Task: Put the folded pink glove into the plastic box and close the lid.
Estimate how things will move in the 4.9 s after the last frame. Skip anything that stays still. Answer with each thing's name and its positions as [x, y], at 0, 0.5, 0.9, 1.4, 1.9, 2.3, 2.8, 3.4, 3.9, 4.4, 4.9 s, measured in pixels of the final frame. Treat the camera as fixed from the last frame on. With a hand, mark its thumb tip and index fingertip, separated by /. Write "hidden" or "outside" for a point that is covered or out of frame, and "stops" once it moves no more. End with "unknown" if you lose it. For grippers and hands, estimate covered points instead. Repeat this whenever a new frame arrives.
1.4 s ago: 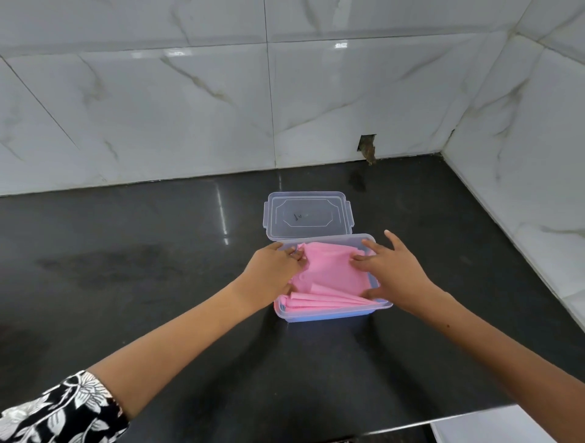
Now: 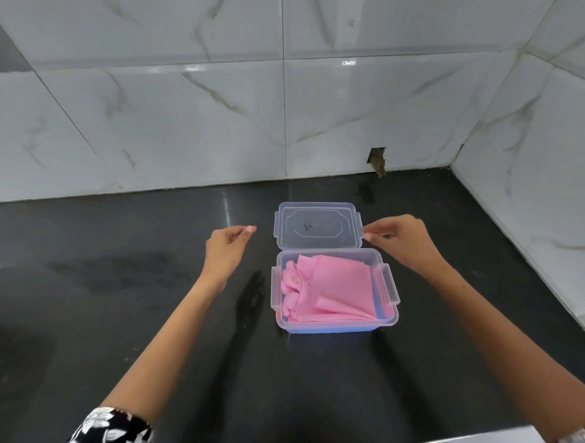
clear plastic lid: [318, 226] [318, 226] [324, 200] [335, 255] [334, 285] [334, 286] [333, 286] [334, 286] [335, 285] [335, 286] [270, 268]
clear plastic box with red handles: [335, 294] [335, 294] [335, 294] [335, 294] [335, 294] [335, 294] [333, 294] [334, 294] [335, 294] [335, 294] [271, 276]
folded pink glove: [329, 290] [329, 290] [329, 290] [329, 290] [329, 290] [329, 290] [329, 290] [329, 290] [329, 290] [329, 290] [266, 270]
left hand: [253, 226]/[256, 226] [276, 241]/[285, 228] [261, 213]/[267, 196] [281, 257]/[270, 238] [286, 286]/[277, 277] [283, 286]/[276, 285] [284, 286]/[280, 290] [283, 281]/[271, 292] [275, 284]/[269, 289] [281, 283]/[277, 286] [218, 279]/[218, 264]
right hand: [365, 236]/[361, 229] [366, 238]/[359, 225] [369, 212]/[372, 197] [393, 239]/[388, 240] [381, 272]/[387, 281] [378, 276]/[383, 281] [378, 276]/[383, 281] [378, 273]/[389, 282] [382, 272]/[390, 278] [386, 283]/[389, 280] [321, 266]/[326, 263]

